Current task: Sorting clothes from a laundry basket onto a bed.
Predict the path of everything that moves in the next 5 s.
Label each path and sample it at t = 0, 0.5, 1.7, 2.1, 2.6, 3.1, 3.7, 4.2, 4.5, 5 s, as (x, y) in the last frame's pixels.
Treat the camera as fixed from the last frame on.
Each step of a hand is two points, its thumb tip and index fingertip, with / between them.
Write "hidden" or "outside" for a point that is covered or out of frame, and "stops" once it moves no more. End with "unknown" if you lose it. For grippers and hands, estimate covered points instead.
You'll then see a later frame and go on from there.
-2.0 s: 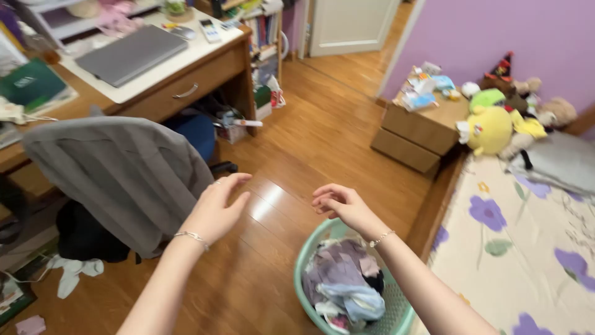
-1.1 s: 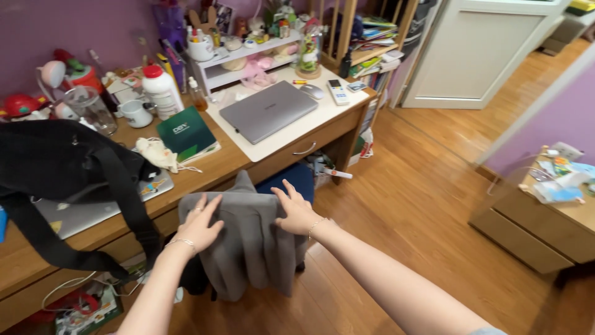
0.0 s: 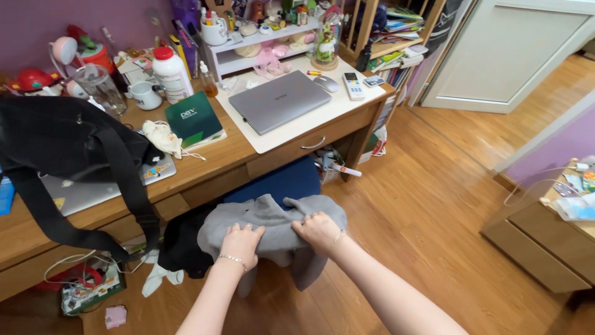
blue desk chair with gray sweater: (274, 221) (277, 242) (284, 313) (283, 317) outside (277, 324) stops
left hand: (249, 252)/(263, 229) (249, 306)/(263, 275) outside outside outside outside outside outside outside outside
right hand: (311, 240)/(300, 228) (326, 293)/(309, 273) outside outside outside outside outside outside outside outside

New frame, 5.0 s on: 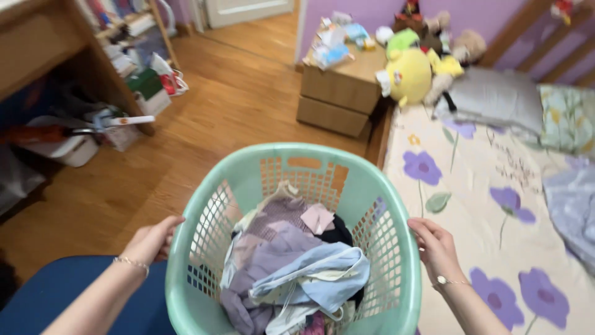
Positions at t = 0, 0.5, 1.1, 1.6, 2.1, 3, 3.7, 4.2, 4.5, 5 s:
mint green laundry basket: (294, 251) (59, 293) outside outside outside outside outside outside outside outside
beige bra: (279, 193) (279, 193) (279, 193) (279, 193) (279, 193) (279, 193) (35, 293) (4, 286) outside (92, 334)
left hand: (182, 220)/(175, 239) outside outside outside outside outside outside outside outside outside
right hand: (415, 223)/(410, 224) (322, 153)/(326, 130) outside/(130, 304) (108, 332)/(129, 285) outside/(70, 307) outside outside outside unknown

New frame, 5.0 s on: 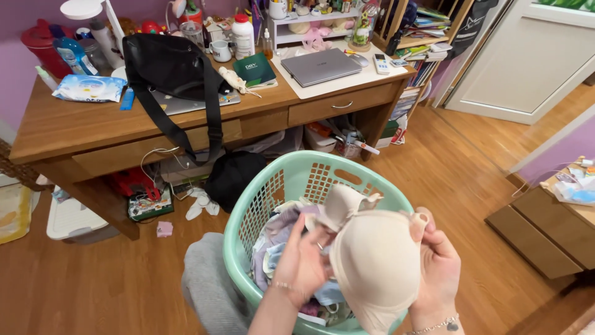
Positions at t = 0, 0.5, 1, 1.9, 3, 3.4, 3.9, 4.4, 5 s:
beige bra: (372, 256) (326, 225) (339, 263) (324, 267) (318, 257) (315, 258) (300, 270) (320, 278) (326, 271)
left hand: (300, 215)/(342, 225) (326, 218)/(326, 214) (307, 226)/(326, 235) (296, 227)/(312, 229) (290, 219)/(309, 217) (295, 222)/(308, 232) (258, 213)/(283, 208) (302, 232)/(311, 231) (319, 221)/(321, 224)
right hand: (427, 231)/(431, 233) (388, 247)/(370, 246) (375, 230)/(357, 221) (365, 218)/(347, 217) (356, 218)/(337, 218) (357, 219)/(342, 219) (318, 259)/(318, 273) (349, 231)/(340, 246) (336, 250)/(331, 231)

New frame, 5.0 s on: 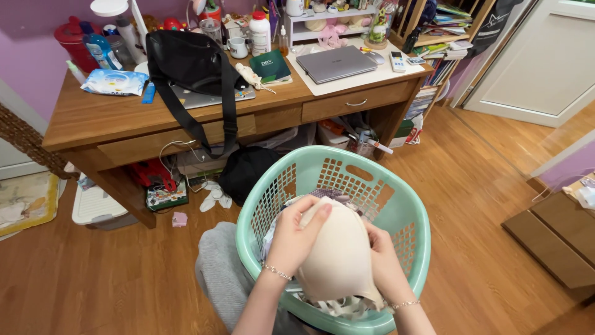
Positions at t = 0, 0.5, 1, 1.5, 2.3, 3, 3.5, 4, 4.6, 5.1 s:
beige bra: (335, 253) (328, 255) (328, 255) (324, 233) (325, 226) (343, 231) (356, 230) (361, 233) (347, 225) (348, 234)
left hand: (330, 209)/(332, 212) (326, 216)/(319, 223) (326, 216)/(325, 216) (316, 203)/(313, 196) (304, 229)/(296, 211) (320, 225)/(336, 224) (341, 236)/(347, 233) (346, 251)/(357, 239) (317, 211)/(331, 208) (317, 213)/(315, 243)
right hand: (345, 240)/(342, 222) (346, 226)/(333, 230) (348, 218)/(333, 223) (323, 241)/(323, 216) (348, 226)/(354, 215) (370, 245)/(376, 239) (397, 227)/(362, 222) (388, 225)/(378, 213) (386, 210)/(382, 197) (391, 200)/(369, 204)

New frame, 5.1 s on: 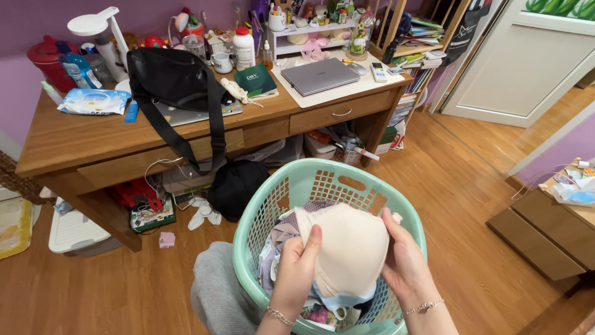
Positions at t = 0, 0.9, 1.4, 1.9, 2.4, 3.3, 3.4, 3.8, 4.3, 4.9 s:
beige bra: (348, 248) (331, 245) (348, 243) (398, 262) outside outside outside outside hidden hidden
left hand: (317, 231)/(318, 261) (306, 226)/(322, 233) (329, 239)/(347, 250) (375, 258)/(385, 247) outside outside outside outside (431, 311)/(431, 292) (268, 231)/(272, 221)
right hand: (389, 211)/(368, 217) (365, 223)/(339, 223) (381, 225)/(353, 221) (465, 263)/(427, 252) outside outside outside outside outside (363, 266)/(357, 258)

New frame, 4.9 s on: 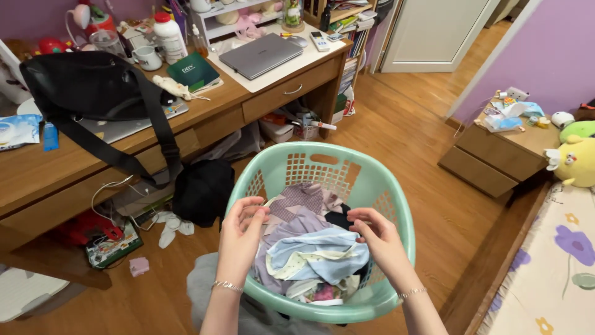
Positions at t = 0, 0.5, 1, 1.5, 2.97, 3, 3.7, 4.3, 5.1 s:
light blue underwear: (316, 256) (306, 254) (313, 253) (309, 209) (342, 242) stops
left hand: (262, 211)/(262, 201) (273, 216)/(278, 209) (279, 221)/(278, 214) (290, 243)/(280, 206) (287, 254)/(280, 254) stops
right hand: (357, 220)/(350, 215) (319, 256)/(323, 222) (348, 238)/(345, 230) (338, 215)/(334, 210) (403, 246)/(408, 246) stops

